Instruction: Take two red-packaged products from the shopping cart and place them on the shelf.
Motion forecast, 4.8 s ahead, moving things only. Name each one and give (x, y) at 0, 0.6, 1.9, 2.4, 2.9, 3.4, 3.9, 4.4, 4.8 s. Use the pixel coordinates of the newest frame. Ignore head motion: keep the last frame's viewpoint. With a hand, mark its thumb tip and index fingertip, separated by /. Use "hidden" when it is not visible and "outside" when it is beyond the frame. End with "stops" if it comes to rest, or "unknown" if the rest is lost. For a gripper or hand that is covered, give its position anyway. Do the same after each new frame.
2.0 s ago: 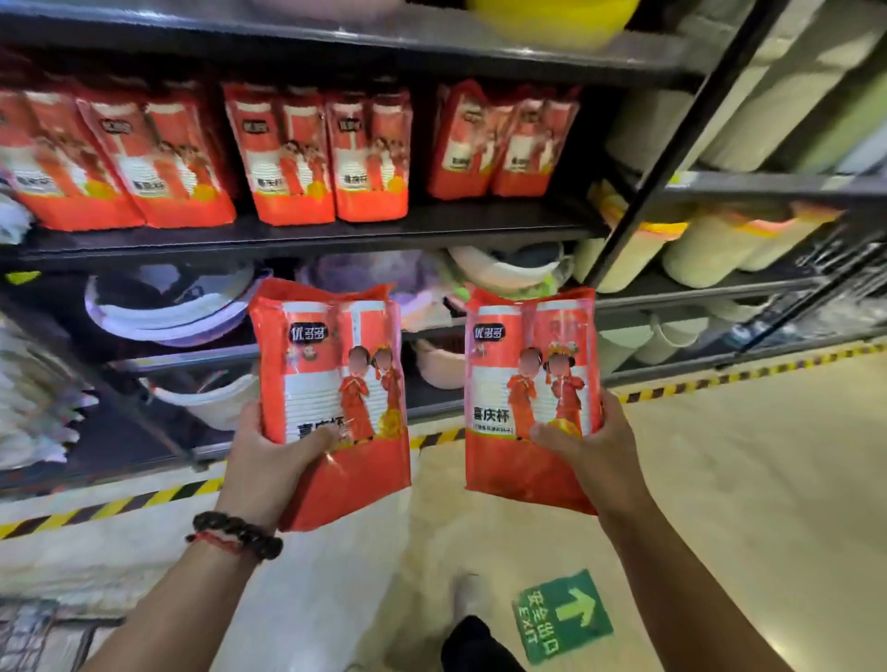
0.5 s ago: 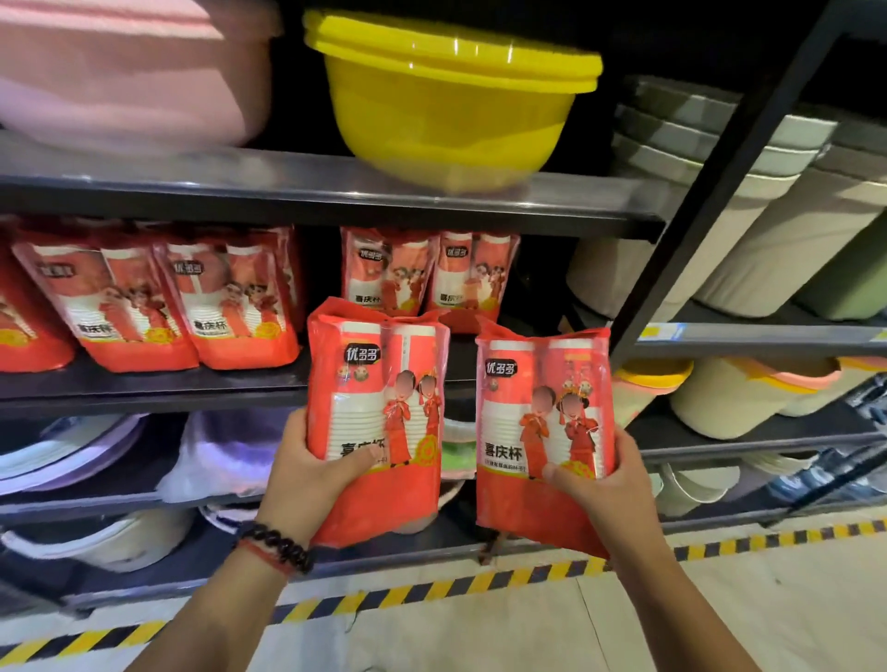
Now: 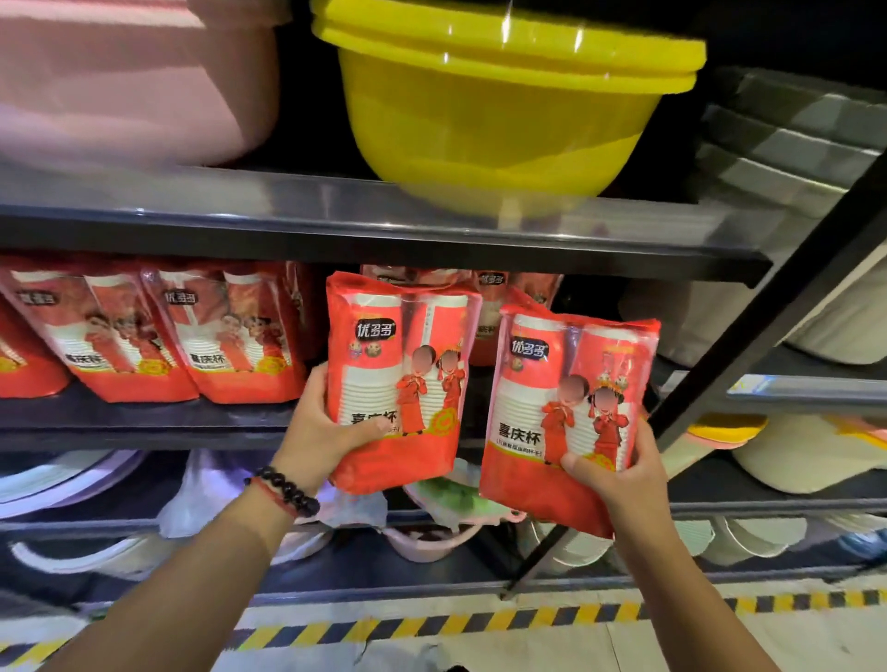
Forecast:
red pack of paper cups: (399, 381) (400, 337) (392, 331) (398, 335) (398, 335) (398, 335) (397, 333) (404, 332) (407, 334)
red pack of paper cups: (565, 413) (536, 344) (513, 336) (513, 347) (508, 341) (526, 349) stops
left hand: (389, 431)/(358, 366) (392, 378)/(368, 341) (377, 372)/(354, 332) (466, 414)/(449, 391) (485, 364)/(450, 368) (431, 414)/(424, 416) (386, 362)/(363, 358) (377, 363)/(373, 356) (379, 369)/(364, 366)
right hand: (563, 462)/(605, 406) (533, 380)/(549, 344) (513, 377)/(524, 342) (531, 387)/(539, 367) (521, 381)/(535, 360) (492, 409)/(502, 413) (398, 379)/(428, 361) (395, 375)/(422, 365) (400, 382)/(430, 362)

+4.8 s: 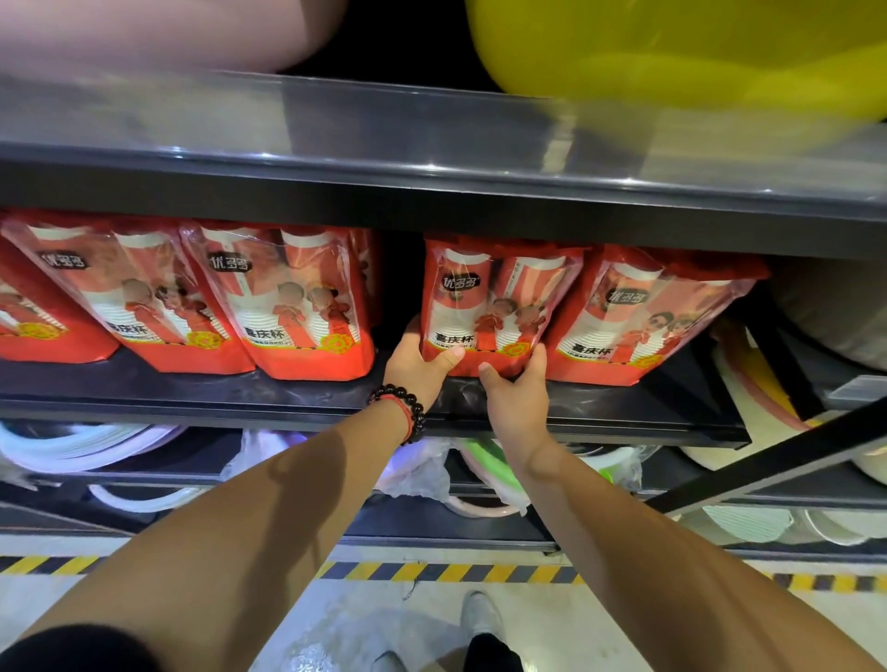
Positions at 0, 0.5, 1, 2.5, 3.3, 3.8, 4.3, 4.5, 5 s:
red pack of paper cups: (495, 306) (504, 328) (504, 328) (504, 328) (504, 328) (504, 328) (504, 328) (504, 328) hidden
red pack of paper cups: (287, 301) (287, 301) (305, 299) (359, 309) stops
red pack of paper cups: (136, 295) (136, 295) (136, 295) (163, 289) (159, 292) (170, 291) stops
red pack of paper cups: (35, 305) (35, 305) (35, 305) (35, 305) (35, 305) (18, 293) (41, 284) (27, 282) outside
left hand: (459, 347)/(440, 341) (394, 376)/(381, 368) (286, 345)/(258, 331) (139, 327)/(119, 331) (138, 328)/(116, 347) outside outside outside outside
right hand: (484, 363)/(517, 339) (416, 383)/(424, 372) (307, 368)/(359, 338) (180, 348)/(241, 326) (196, 342)/(231, 340) (5, 354)/(63, 319) (56, 335)/(100, 334) (66, 335)/(89, 329) outside

